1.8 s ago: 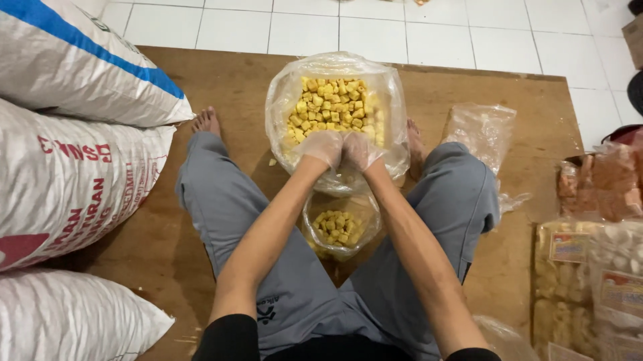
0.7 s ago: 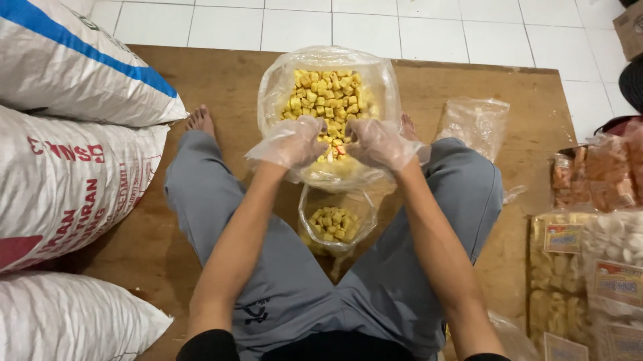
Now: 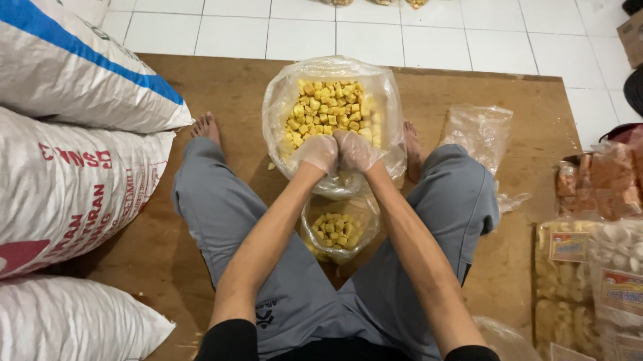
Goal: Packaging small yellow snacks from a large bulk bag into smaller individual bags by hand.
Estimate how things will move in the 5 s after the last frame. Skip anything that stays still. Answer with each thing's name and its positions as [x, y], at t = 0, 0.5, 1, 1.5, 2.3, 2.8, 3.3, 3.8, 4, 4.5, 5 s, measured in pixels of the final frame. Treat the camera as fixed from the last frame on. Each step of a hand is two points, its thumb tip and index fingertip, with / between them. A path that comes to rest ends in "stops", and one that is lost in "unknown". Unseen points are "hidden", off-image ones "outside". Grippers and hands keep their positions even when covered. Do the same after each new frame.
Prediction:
handful of yellow snack cubes: hidden hidden hidden [333, 135] [329, 134] [334, 150] hidden hidden hidden hidden hidden
left hand: [333, 146]/[331, 146] [332, 135]/[329, 129] [326, 181]/[326, 175] [327, 148]/[326, 148] [323, 141]/[320, 137] [321, 145]/[320, 157] [336, 163]/[326, 158] [337, 152]/[335, 156] [332, 148]/[328, 148] [341, 184]/[333, 180] [325, 158]/[321, 158]
right hand: [329, 149]/[332, 142] [332, 133]/[330, 122] [339, 187]/[341, 180] [326, 141]/[326, 138] [340, 143]/[327, 130] [337, 159]/[337, 152] [339, 161]/[340, 150] [337, 150]/[336, 149] [340, 147]/[333, 144] [349, 185]/[341, 179] [333, 161]/[331, 152]

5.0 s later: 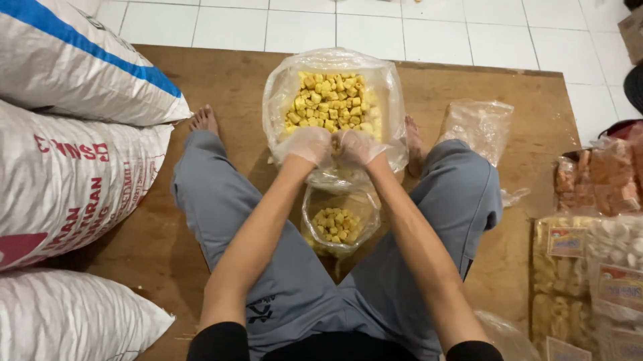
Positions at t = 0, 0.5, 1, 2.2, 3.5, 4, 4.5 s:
left hand: [328, 153]/[324, 152] [331, 145]/[330, 139] [343, 152]/[338, 141] [316, 147]/[313, 146] [329, 164]/[335, 152] [326, 151]/[327, 152] [332, 140]/[332, 146]
right hand: [335, 156]/[333, 146] [331, 145]/[328, 136] [343, 139]/[335, 130] [327, 154]/[327, 143] [333, 171]/[329, 164] [335, 160]/[334, 148] [332, 149]/[331, 137]

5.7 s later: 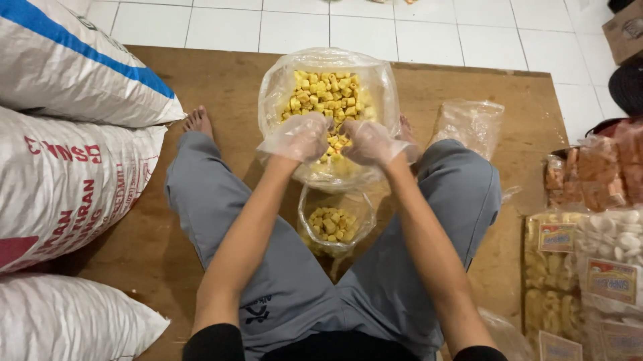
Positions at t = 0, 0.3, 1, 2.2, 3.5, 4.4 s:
left hand: [324, 146]/[322, 143] [324, 144]/[322, 145] [325, 140]/[324, 147] [305, 111]/[310, 106] [347, 186]/[335, 183] [319, 144]/[315, 143]
right hand: [339, 158]/[341, 143] [334, 159]/[329, 154] [324, 145]/[328, 131] [341, 137]/[341, 138] [342, 176]/[342, 173] [339, 135]/[332, 121]

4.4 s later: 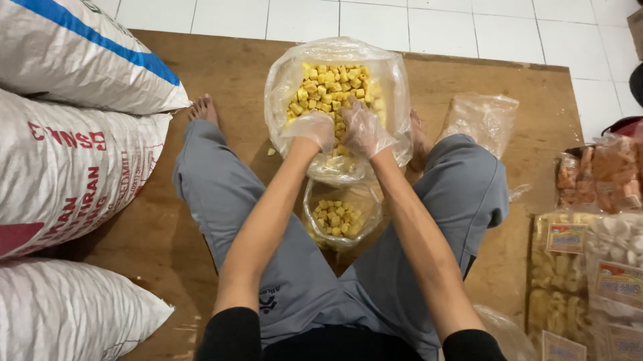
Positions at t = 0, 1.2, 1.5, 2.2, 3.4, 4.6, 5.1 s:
handful of yellow snack cubes: hidden hidden hidden hidden hidden [336, 126] [337, 148]
left hand: [328, 139]/[323, 137] [333, 126]/[331, 126] [333, 122]/[330, 121] [328, 143]/[321, 141] [349, 144]/[340, 140] [334, 129]/[331, 127] [352, 164]/[345, 154]
right hand: [349, 130]/[341, 115] [339, 134]/[338, 124] [339, 138]/[341, 133] [338, 147]/[336, 130] [359, 177]/[353, 172] [324, 134]/[331, 132] [342, 168]/[343, 160]

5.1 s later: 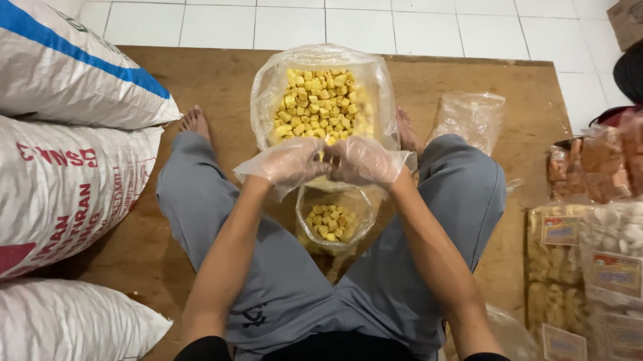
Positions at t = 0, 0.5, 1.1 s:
left hand: [340, 170]/[333, 160] [324, 152]/[319, 139] [327, 151]/[323, 155]
right hand: [332, 173]/[333, 165] [346, 153]/[342, 136] [325, 154]/[330, 153]

